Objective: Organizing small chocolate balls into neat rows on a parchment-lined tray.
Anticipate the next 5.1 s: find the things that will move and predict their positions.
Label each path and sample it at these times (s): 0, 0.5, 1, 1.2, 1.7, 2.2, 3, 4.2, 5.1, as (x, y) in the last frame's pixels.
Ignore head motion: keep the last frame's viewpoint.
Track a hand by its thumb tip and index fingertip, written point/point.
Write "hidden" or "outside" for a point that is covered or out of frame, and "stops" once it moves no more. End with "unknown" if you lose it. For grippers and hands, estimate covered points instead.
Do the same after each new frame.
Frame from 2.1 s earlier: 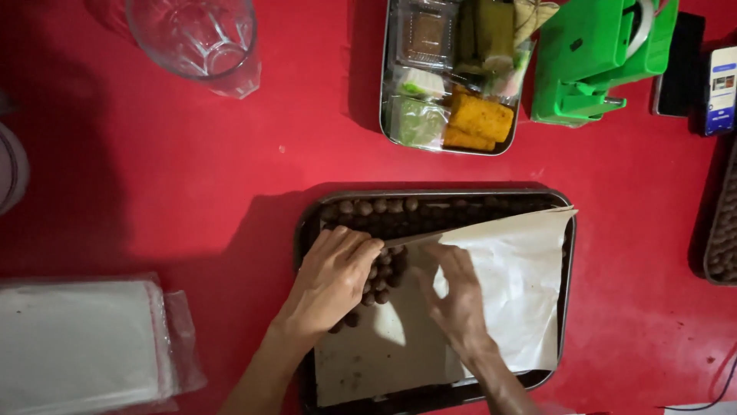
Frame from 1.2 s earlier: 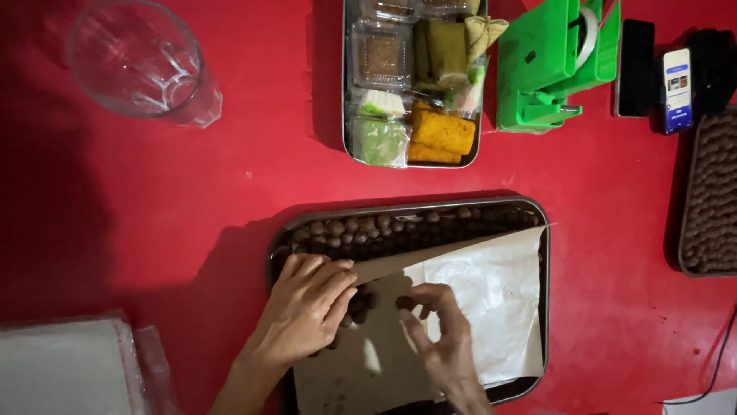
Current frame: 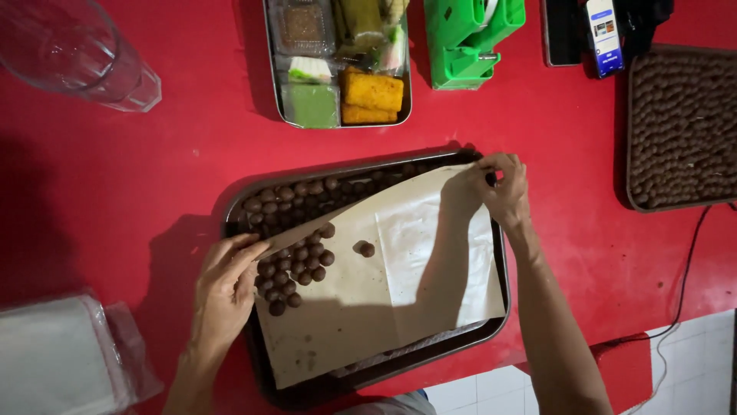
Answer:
brown parchment paper sheets: (380, 274) (371, 286) (391, 290) (399, 291) (424, 302) (458, 303) (454, 292) (347, 291) (355, 286)
left hand: (253, 261)/(264, 242) (251, 253)/(258, 239) (271, 250)/(266, 218) (342, 294)/(367, 257) (380, 336)/(421, 316) (462, 373)/(429, 313) (461, 352)/(434, 302) (408, 315)/(417, 302) (394, 327)/(405, 308)
right hand: (481, 173)/(479, 166) (466, 278)/(458, 272) (446, 369)/(438, 354) (439, 386)/(430, 372) (457, 406)/(451, 352) (500, 262)/(508, 248) (492, 253)/(502, 247) (347, 239)/(321, 220) (373, 252)/(363, 230)

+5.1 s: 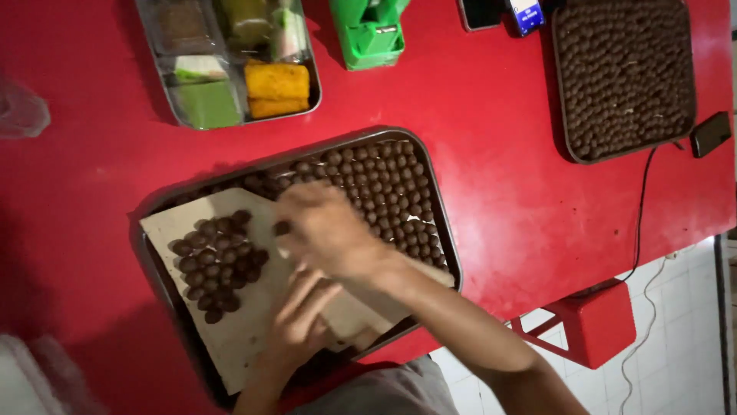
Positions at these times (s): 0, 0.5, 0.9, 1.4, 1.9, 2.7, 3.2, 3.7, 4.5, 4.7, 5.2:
brown parchment paper sheets: (276, 277) (334, 277) (337, 271) (336, 270) (340, 272) (341, 273) (342, 275) (344, 274) (350, 279) stops
small chocolate ball: (281, 228) (427, 225) (430, 222) (431, 221) hidden hidden hidden hidden hidden hidden hidden
left hand: (321, 312)/(333, 291) (329, 296)/(329, 283) (345, 316)/(326, 286) (339, 320)/(318, 283) (343, 314)/(323, 284) (347, 328)/(323, 284) (353, 329)/(326, 285) (354, 327)/(328, 286) (325, 324)/(317, 288) (329, 320)/(316, 288) (315, 314)/(314, 283)
right hand: (293, 240)/(279, 220) (424, 234)/(425, 219) (427, 231)/(432, 215) (430, 227)/(433, 214) (424, 230)/(433, 223) (455, 225)/(444, 211) (449, 228)/(443, 217) (438, 225)/(444, 220) (443, 235)/(445, 229) (447, 252)/(452, 243) (453, 256)/(455, 245)

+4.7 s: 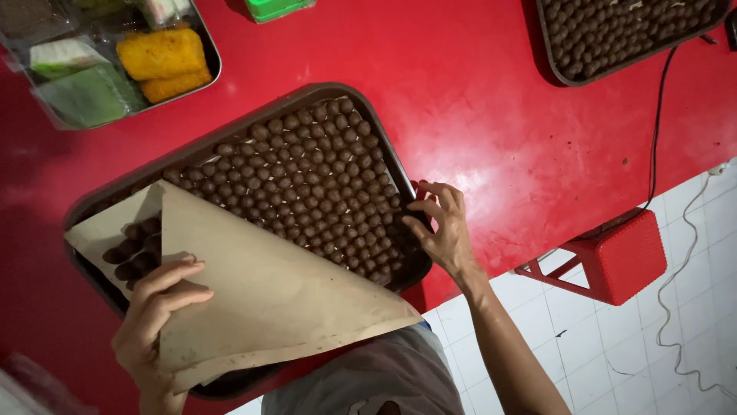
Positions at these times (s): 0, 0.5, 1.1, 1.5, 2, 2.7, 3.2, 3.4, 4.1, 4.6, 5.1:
brown parchment paper sheets: (240, 282) (237, 282) (246, 279) (247, 283) (247, 282) (221, 281) (238, 243) (235, 249) (238, 242) (228, 231) (220, 236)
left hand: (202, 336)/(209, 295) (168, 337)/(205, 290) (181, 323)/(216, 284) (171, 328)/(214, 288) (171, 321)/(212, 285) (143, 300)/(176, 241) (253, 295)/(195, 240) (273, 331)/(244, 305) (219, 318)/(214, 321) (216, 319)/(213, 319) (209, 327)/(205, 324)
right hand: (402, 219)/(409, 208) (408, 223)/(411, 210) (403, 258)/(405, 240) (407, 240)/(414, 228) (413, 242)/(416, 234) (432, 254)/(433, 239) (320, 270)/(323, 251) (281, 250)/(317, 217) (356, 246)/(359, 231) (352, 237)/(357, 221) (349, 213)/(359, 201)

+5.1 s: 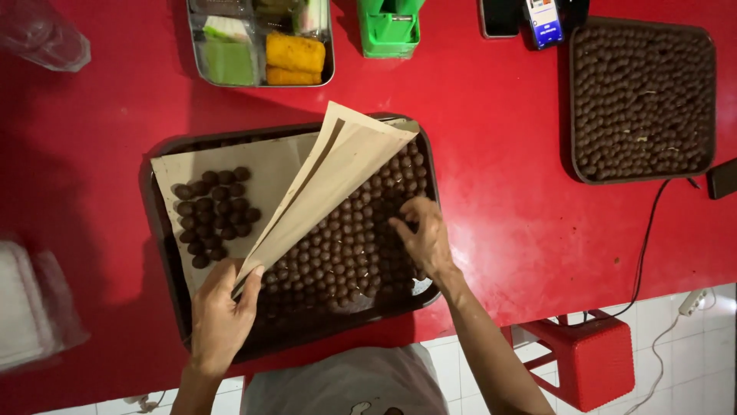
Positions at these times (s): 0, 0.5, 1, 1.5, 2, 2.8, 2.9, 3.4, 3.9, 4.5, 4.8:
brown parchment paper sheets: (294, 198) (293, 195) (293, 196) (296, 192) (299, 193) (300, 194) (301, 194) (292, 191) (282, 205) (296, 225) (281, 217)
small chocolate ball: (293, 209) (293, 209) (293, 209) (293, 209) (293, 209) (293, 209) (293, 209) (293, 209) (293, 209) (313, 194) (327, 183)
left hand: (258, 271)/(252, 269) (256, 270)/(251, 264) (255, 270)/(250, 265) (257, 270)/(249, 265) (259, 271)/(251, 265) (258, 271)/(250, 269) (258, 270)/(248, 272) (256, 270)/(253, 263) (266, 276)/(263, 275) (290, 295)/(295, 280) (285, 288)/(289, 281)
right hand: (391, 221)/(403, 213) (403, 191)/(413, 182) (429, 209)/(426, 202) (404, 224)/(406, 212) (401, 219)/(405, 209) (399, 211)/(403, 201) (398, 211)/(403, 199) (399, 201)/(405, 188) (452, 169)/(451, 156) (309, 218)/(274, 192) (317, 194)/(318, 182)

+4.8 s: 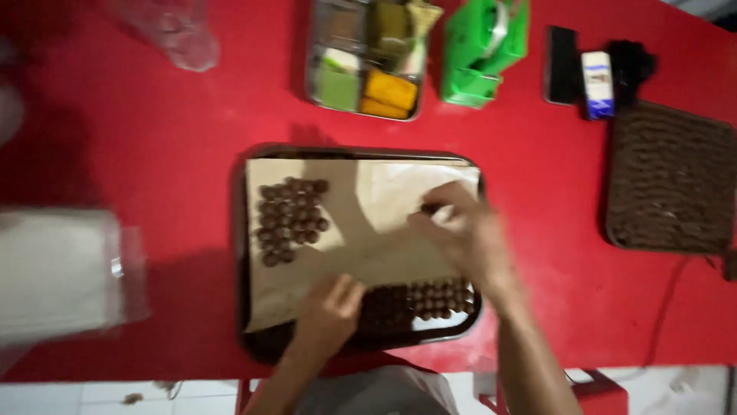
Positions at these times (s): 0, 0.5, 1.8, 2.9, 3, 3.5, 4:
brown parchment paper sheets: (363, 231) (369, 200) (357, 172) (353, 190) stops
small chocolate ball: (428, 210) (463, 221) hidden hidden hidden hidden hidden
left hand: (357, 297)/(361, 291) (327, 267)/(312, 287) (302, 256)/(297, 256) (302, 269)/(300, 275) (303, 270)/(300, 274) (309, 271)/(303, 279) (311, 274)/(306, 282)
right hand: (420, 218)/(424, 207) (465, 225)/(463, 214) (470, 232)/(471, 227) (424, 317)/(430, 313) (427, 321)/(435, 317) (428, 325)/(441, 317) (415, 324)/(425, 311)

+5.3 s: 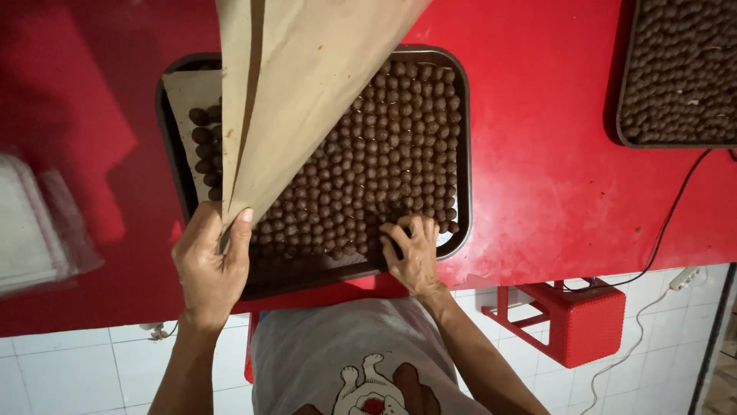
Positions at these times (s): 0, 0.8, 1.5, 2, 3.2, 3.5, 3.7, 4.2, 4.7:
brown parchment paper sheets: (286, 98) (289, 113) (297, 125) (289, 142) (314, 158) (315, 158) (305, 147) (308, 144) (306, 136)
small chocolate ball: hidden hidden hidden hidden (272, 148) (275, 150) (337, 207) (378, 237) (381, 236)
left hand: (246, 210)/(243, 216) (250, 212)/(251, 211) (256, 214)/(253, 217) (263, 225)/(255, 245) (309, 240)/(318, 227) (308, 235)/(316, 226) (303, 227)/(305, 222) (294, 221)/(291, 220) (287, 216)/(287, 217)
right hand: (388, 239)/(386, 231) (390, 242)/(386, 235) (377, 253)/(381, 241) (400, 237)/(397, 224) (272, 159)/(273, 133) (280, 156)/(279, 139) (334, 216)/(334, 197) (378, 244)/(380, 229) (381, 241)/(381, 230)

